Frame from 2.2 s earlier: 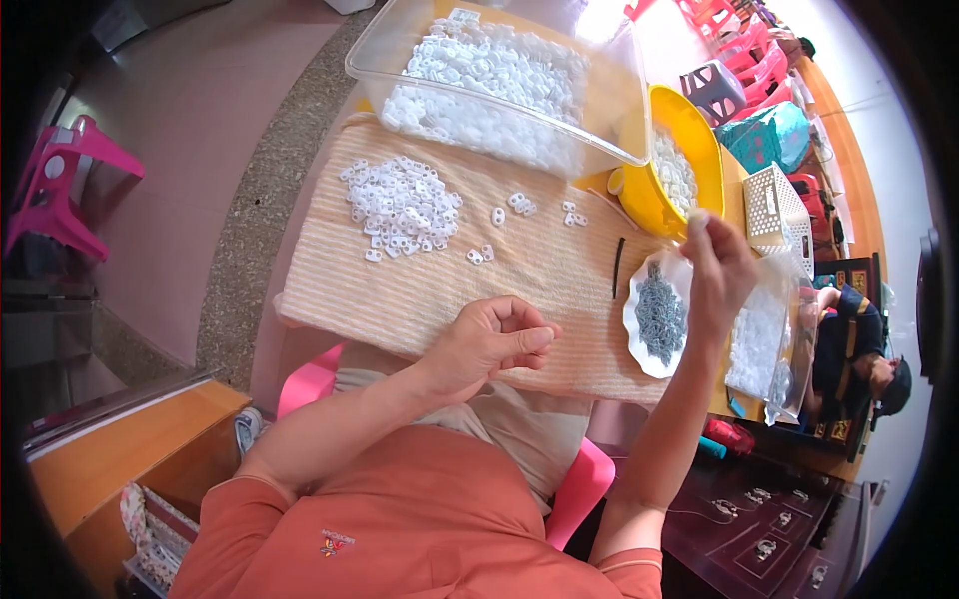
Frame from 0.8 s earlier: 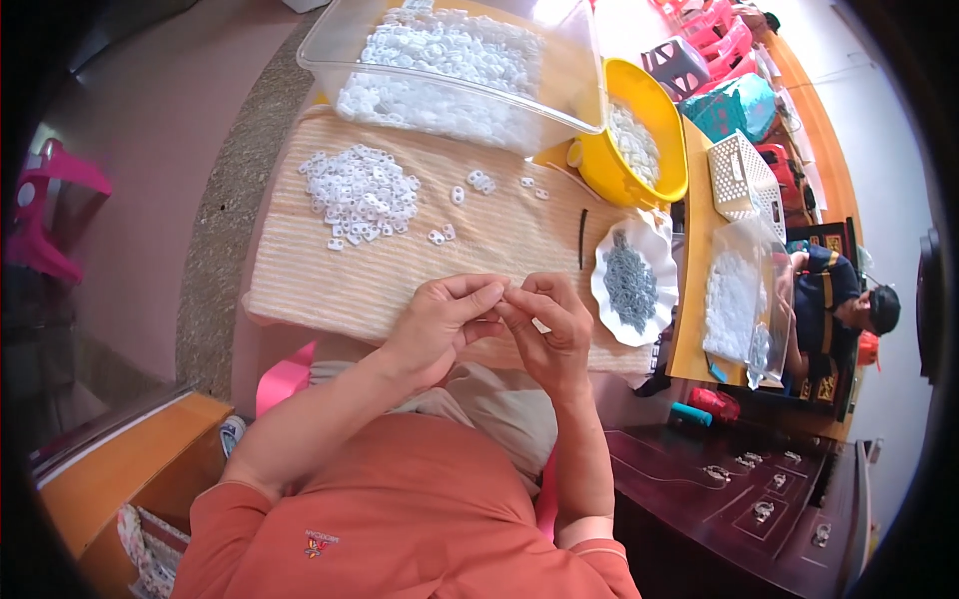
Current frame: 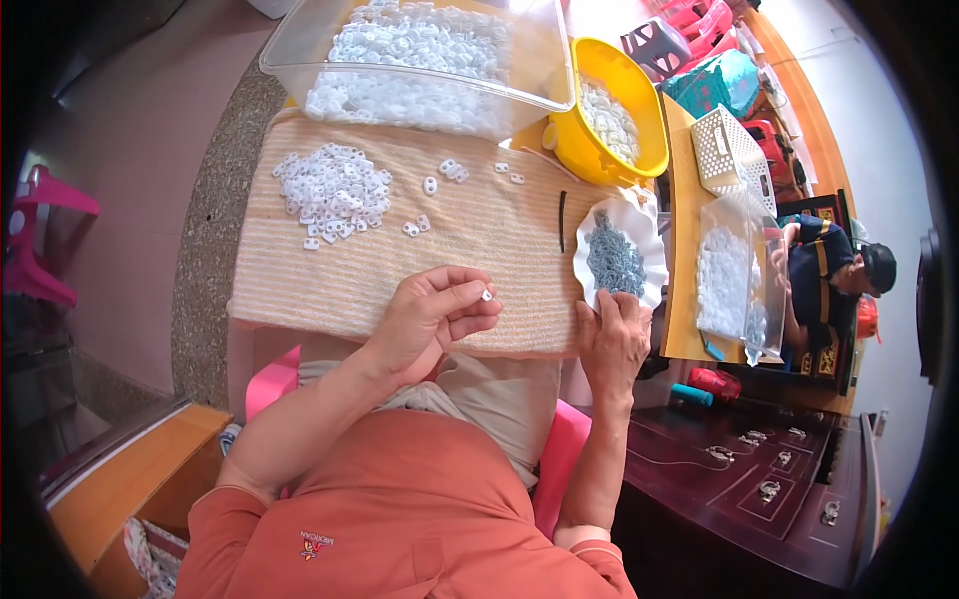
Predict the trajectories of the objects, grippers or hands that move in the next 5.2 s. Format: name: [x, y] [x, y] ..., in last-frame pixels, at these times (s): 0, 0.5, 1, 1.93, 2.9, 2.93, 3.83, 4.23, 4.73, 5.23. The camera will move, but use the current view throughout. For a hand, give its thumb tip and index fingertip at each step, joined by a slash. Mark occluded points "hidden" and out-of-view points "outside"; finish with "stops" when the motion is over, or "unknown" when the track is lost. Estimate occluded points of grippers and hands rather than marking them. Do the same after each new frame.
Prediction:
right hand: [585, 308]/[603, 295] [584, 305]/[599, 291] [583, 304]/[593, 298] [502, 307]/[500, 296] [501, 302]/[497, 296] [504, 301]/[500, 295] [506, 300]/[500, 297] [503, 301]/[496, 302] [502, 299]/[493, 304] [510, 303]/[501, 293]

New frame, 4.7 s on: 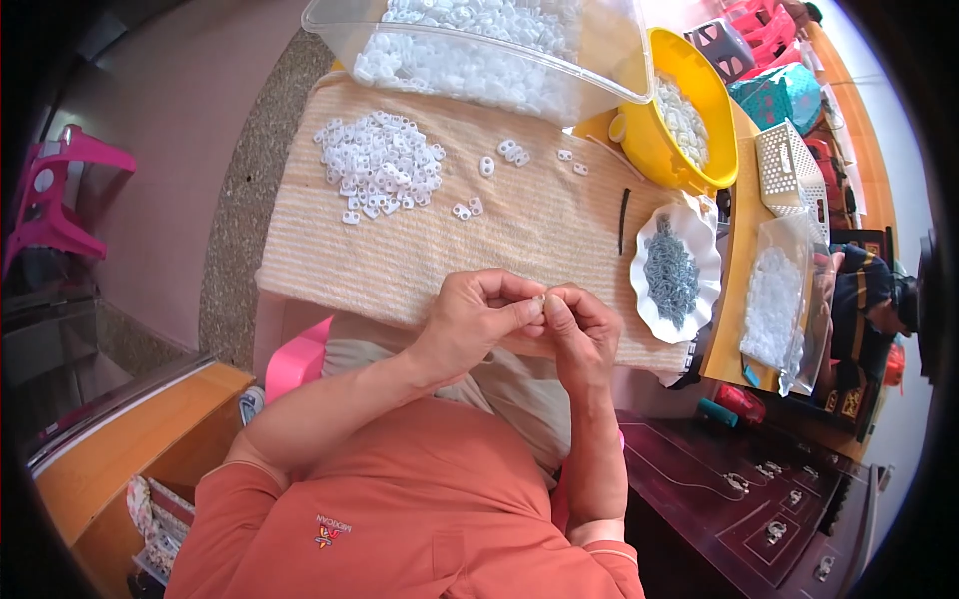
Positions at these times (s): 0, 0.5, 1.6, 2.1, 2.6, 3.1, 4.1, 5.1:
small white plastic buckle insert: [541, 301] [541, 298] [540, 290] [531, 271] stops
white oval two-hole buckle shell: [520, 157] [520, 157] [520, 157] [520, 157] [546, 183] [555, 200] [531, 270] [534, 277]
small metal spring: [548, 298] [550, 298] [553, 290] [541, 267] [540, 262] [535, 260] [526, 253] [531, 260]
left hand: [536, 306]/[541, 292] [536, 302]/[542, 290] [534, 293]/[542, 281] [521, 271]/[530, 257] [519, 267]/[528, 255] [517, 268]/[524, 252] [511, 266]/[518, 251] [515, 273]/[522, 258]
right hand: [551, 298]/[541, 301] [558, 303]/[550, 289] [565, 292]/[565, 284] [543, 181]/[543, 168] [531, 181]/[534, 170] [559, 205]/[559, 193] [532, 283]/[529, 258] [546, 278]/[539, 267]

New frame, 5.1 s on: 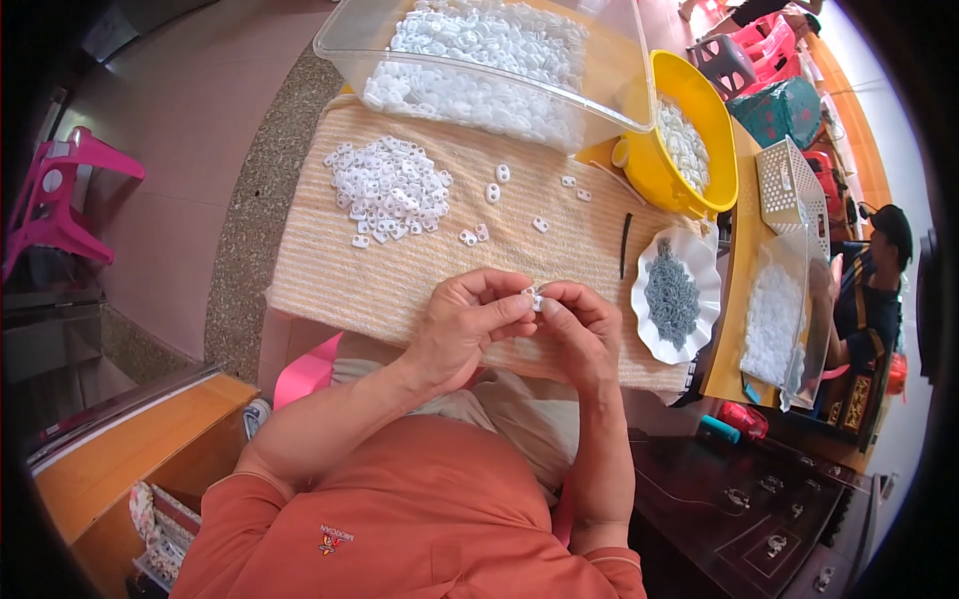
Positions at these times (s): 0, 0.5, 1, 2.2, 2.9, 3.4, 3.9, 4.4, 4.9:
white oval two-hole buckle shell: [538, 302] [537, 303] [537, 307] [557, 301] [553, 301] [549, 305] stops
right hand: [550, 303]/[543, 291] [544, 312]/[540, 299] [538, 322]/[534, 296] [558, 313]/[558, 281] [556, 313]/[554, 283] [551, 318]/[549, 287] unknown

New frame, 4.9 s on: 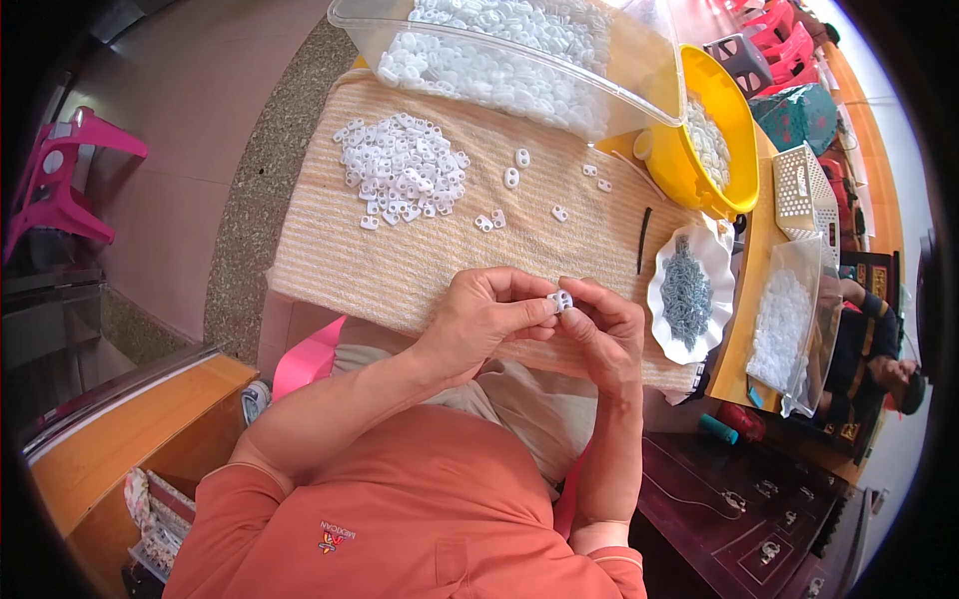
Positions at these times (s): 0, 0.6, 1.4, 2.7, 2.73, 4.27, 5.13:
small white plastic buckle insert: [560, 213] [560, 213] [560, 213] [557, 236] [555, 242] hidden hidden
left hand: [550, 304]/[554, 291] [553, 309]/[555, 306] [557, 316]/[552, 318] [538, 278]/[538, 277] [534, 273]/[534, 272] [555, 309]/[561, 303] [554, 312]/[562, 303]
right hand: [563, 315]/[561, 284] [564, 322]/[562, 291] [553, 330]/[560, 307] [565, 242]/[570, 230] [563, 248]/[568, 237] [645, 329]/[667, 318] [650, 334]/[660, 328]

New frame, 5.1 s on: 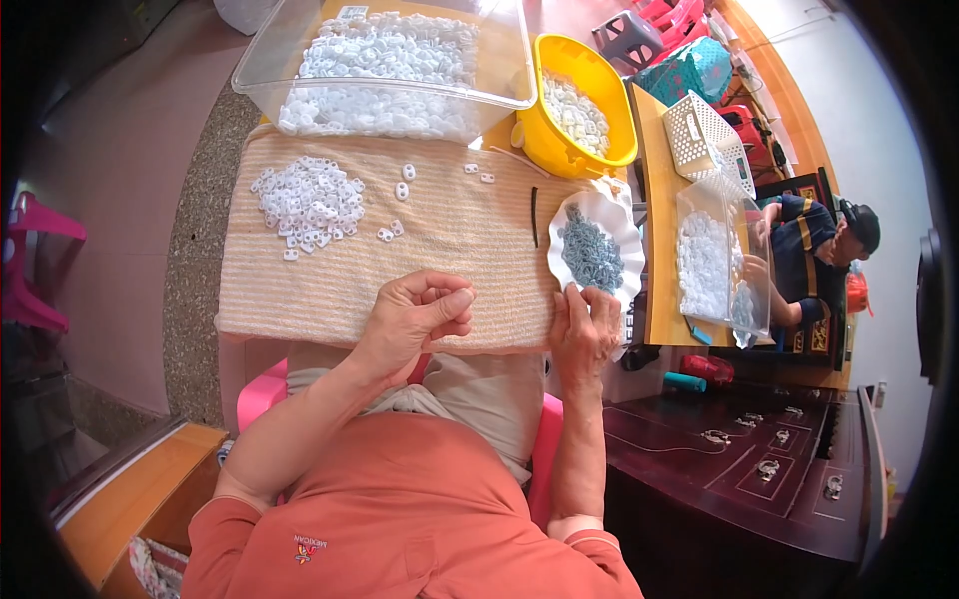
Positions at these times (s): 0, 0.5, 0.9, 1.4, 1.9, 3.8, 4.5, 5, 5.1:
left hand: [461, 295]/[467, 286] [461, 296]/[465, 289] [465, 300]/[469, 289] [470, 315]/[473, 304] [481, 324]/[486, 317] [485, 325]/[483, 326] [486, 327]/[487, 327] [482, 315]/[482, 319] [483, 316]/[484, 320]
right hand: [566, 298]/[574, 291] [571, 298]/[576, 292] [588, 294]/[589, 286] [593, 291]/[594, 285] [550, 312]/[543, 307] [501, 320]/[491, 321] [503, 334]/[503, 323] [543, 304]/[542, 289] [513, 317]/[510, 302]

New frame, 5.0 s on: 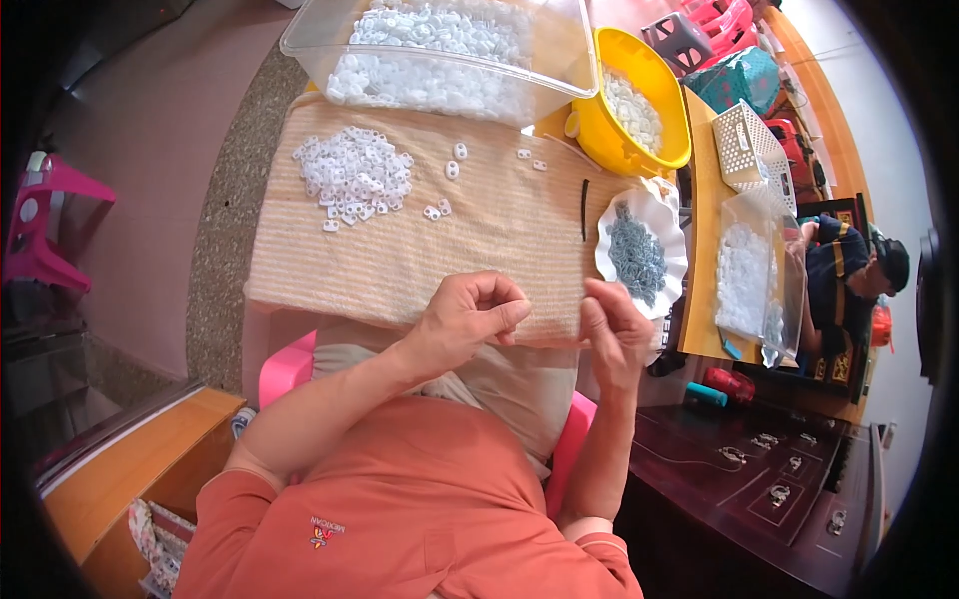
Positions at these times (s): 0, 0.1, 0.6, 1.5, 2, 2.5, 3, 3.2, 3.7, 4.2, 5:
small white plastic buckle insert: hidden hidden [530, 301] [520, 297] [521, 300] [522, 303] [521, 306] [523, 306] [521, 298] [519, 289] [498, 251]
small metal spring: hidden hidden [534, 298] [530, 299] [529, 302] [528, 303] hidden hidden hidden [530, 286] [507, 246]
left hand: [527, 306]/[525, 310] [528, 307]/[527, 311] [525, 305]/[530, 311] [514, 296]/[525, 286] [514, 300]/[525, 291] [516, 304]/[524, 293] [516, 306]/[524, 298] [519, 306]/[526, 298] [519, 305]/[529, 295] [514, 290]/[523, 279] [481, 251]/[492, 236]
right hand: [587, 301]/[587, 286] [556, 311]/[554, 296] [537, 313]/[536, 299] [537, 305]/[534, 299] [534, 305]/[531, 301] [532, 305]/[526, 305] [530, 304]/[521, 306] [531, 301]/[523, 308] [532, 303]/[521, 304] [536, 294]/[533, 288] [480, 161]/[470, 146]

